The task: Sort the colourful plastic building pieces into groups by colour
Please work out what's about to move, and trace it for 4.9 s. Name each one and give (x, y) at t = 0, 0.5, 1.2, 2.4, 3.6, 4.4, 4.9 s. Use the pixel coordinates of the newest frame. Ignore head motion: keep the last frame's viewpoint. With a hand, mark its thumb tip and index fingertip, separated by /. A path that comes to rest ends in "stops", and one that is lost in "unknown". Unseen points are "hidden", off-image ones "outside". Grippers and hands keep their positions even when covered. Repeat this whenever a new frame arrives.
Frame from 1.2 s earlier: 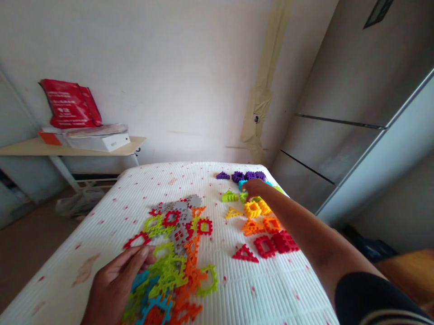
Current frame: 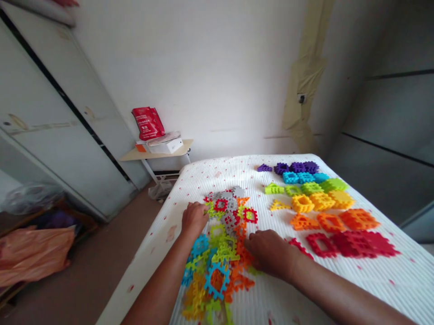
green square frame piece: (209, 209) (211, 208) (225, 217) (294, 186) stops
green triangle piece: hidden hidden hidden (215, 212) (215, 213) (227, 214) (230, 214)
left hand: (211, 208)/(209, 200) (207, 207)/(206, 207) (234, 223)/(228, 214) (192, 220)/(190, 217) (208, 219)/(211, 217) (217, 220)/(213, 218) (224, 226)/(220, 219)
right hand: (254, 253)/(251, 251) (255, 230)/(252, 230) (246, 249)/(227, 224) (299, 193)/(293, 184) (257, 252)/(262, 256) (259, 246)/(259, 249) (237, 221)/(240, 221)

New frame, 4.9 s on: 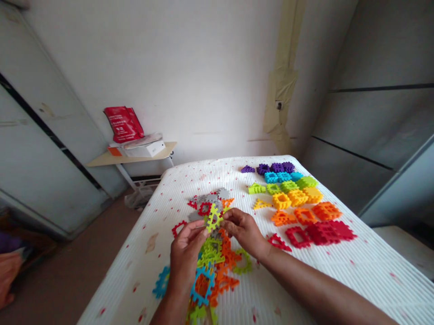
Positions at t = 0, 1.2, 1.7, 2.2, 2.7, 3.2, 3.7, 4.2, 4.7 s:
green triangle piece: (213, 218) (228, 212) (252, 185) (251, 187) (253, 189) (252, 189) (256, 188) stops
green window grid square piece: (229, 215) (229, 215) (229, 215) (229, 215) (229, 215) (229, 215) (224, 214) (222, 210) (199, 226)
left hand: (208, 230)/(204, 223) (208, 233)/(206, 232) (202, 231)/(201, 231) (202, 231)/(201, 231) (202, 231)/(202, 231) (200, 230)/(199, 231) (199, 231)/(198, 230) (204, 231)/(202, 231) (195, 230)/(198, 235)
right hand: (221, 223)/(224, 223) (232, 214)/(228, 207) (256, 186)/(249, 182) (256, 191)/(248, 183) (258, 193)/(251, 187) (258, 193)/(249, 184) (225, 218)/(226, 208) (221, 221)/(216, 203) (206, 243)/(200, 217)

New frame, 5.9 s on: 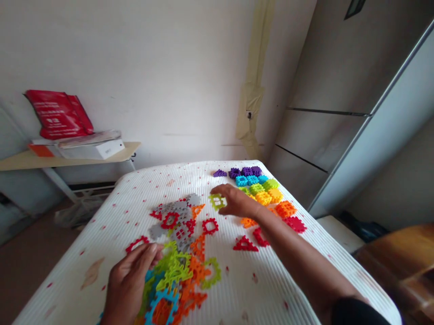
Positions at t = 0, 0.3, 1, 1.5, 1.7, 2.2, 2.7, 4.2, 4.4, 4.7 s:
green window grid square piece: (218, 200) (257, 182) (255, 185) (268, 186) (268, 186) (268, 186) (268, 186) hidden hidden hidden
green arch frame piece: (169, 249) (169, 249) (169, 249) (169, 249) (168, 253) (163, 237) (166, 238) (242, 190) stops
left hand: (155, 246)/(157, 249) (156, 245)/(156, 247) (156, 245)/(155, 245) (154, 259)/(159, 249) (161, 265)/(166, 250) (157, 247)/(160, 243) (161, 245)/(164, 241) (160, 246)/(161, 243) (164, 247)/(165, 244) (169, 251)/(172, 249)
right hand: (223, 211)/(212, 195) (263, 187)/(252, 178) (262, 187)/(251, 181) (222, 235)/(209, 228) (210, 241)/(199, 231) (206, 248)/(198, 238) (174, 252)/(168, 227) (245, 194)/(241, 187) unknown

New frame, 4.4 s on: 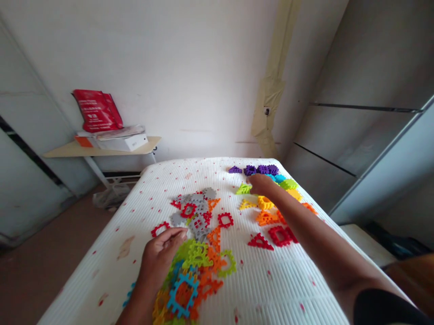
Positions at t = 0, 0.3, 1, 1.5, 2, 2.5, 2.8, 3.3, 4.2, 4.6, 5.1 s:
red square frame piece: (225, 219) (224, 220) (200, 226) (197, 232) (255, 234) (280, 236) stops
red square frame piece: (189, 210) (189, 210) (189, 210) (189, 210) (189, 210) (189, 210) (189, 210) (189, 210) (197, 221) (193, 237) (193, 238)
left hand: (186, 234)/(185, 231) (190, 238)/(192, 236) (188, 235)/(191, 241) (190, 238)/(188, 243) (188, 237)/(187, 238) (186, 235)/(183, 234) (184, 235)/(182, 235) (171, 229)/(172, 226) (178, 232)/(181, 225) (187, 235)/(187, 231) (190, 236)/(187, 236)

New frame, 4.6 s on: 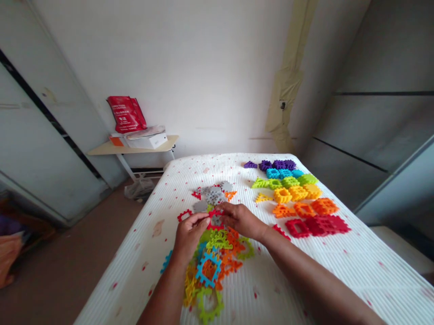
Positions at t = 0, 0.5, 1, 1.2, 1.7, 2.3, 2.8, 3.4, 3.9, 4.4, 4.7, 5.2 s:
red square frame piece: (216, 220) (215, 222) (277, 220) (298, 226) stops
red square frame piece: hidden hidden hidden hidden hidden hidden (223, 211) (223, 211) (223, 211) (219, 213) (223, 207) (214, 217)
left hand: (210, 219)/(209, 216) (212, 221)/(209, 221) (210, 219)/(206, 218) (211, 220)/(208, 218) (212, 220)/(208, 218) (211, 221)/(209, 220) (211, 221)/(209, 221) (202, 216)/(202, 218) (201, 214)/(201, 216) (203, 217)/(203, 214) (203, 217)/(204, 214) (208, 217)/(207, 219)
right hand: (221, 218)/(215, 213) (215, 231)/(216, 216) (276, 229)/(272, 219) (299, 232)/(296, 225) (305, 235)/(297, 226) (302, 235)/(289, 223) (288, 227)/(281, 216) (223, 213)/(218, 210) (230, 204)/(223, 200) (218, 217)/(218, 206) (225, 207)/(220, 198) (219, 209)/(217, 203)

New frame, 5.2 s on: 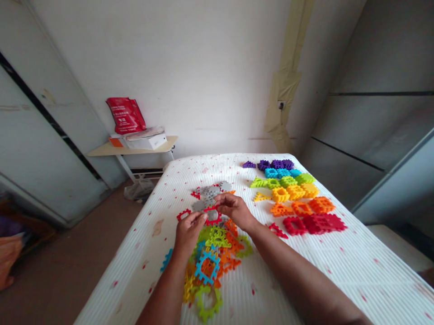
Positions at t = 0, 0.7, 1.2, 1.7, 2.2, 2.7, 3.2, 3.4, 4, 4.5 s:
red square frame piece: (212, 216) (209, 220) (299, 214) (303, 223) (297, 225) stops
left hand: (207, 216)/(206, 219) (204, 216)/(204, 218) (204, 215)/(204, 217) (203, 215)/(202, 216) (204, 215)/(202, 216) (204, 215)/(203, 216) (204, 215)/(203, 216) (204, 215)/(202, 216) (203, 216)/(203, 218) (217, 221)/(222, 217)
right hand: (218, 208)/(216, 202) (208, 231)/(211, 214) (290, 214)/(296, 205) (304, 228)/(303, 209) (305, 229)/(293, 221) (299, 229)/(293, 223) (301, 229)/(291, 220) (283, 246)/(281, 245) (238, 273)/(245, 275) (238, 271)/(243, 276)

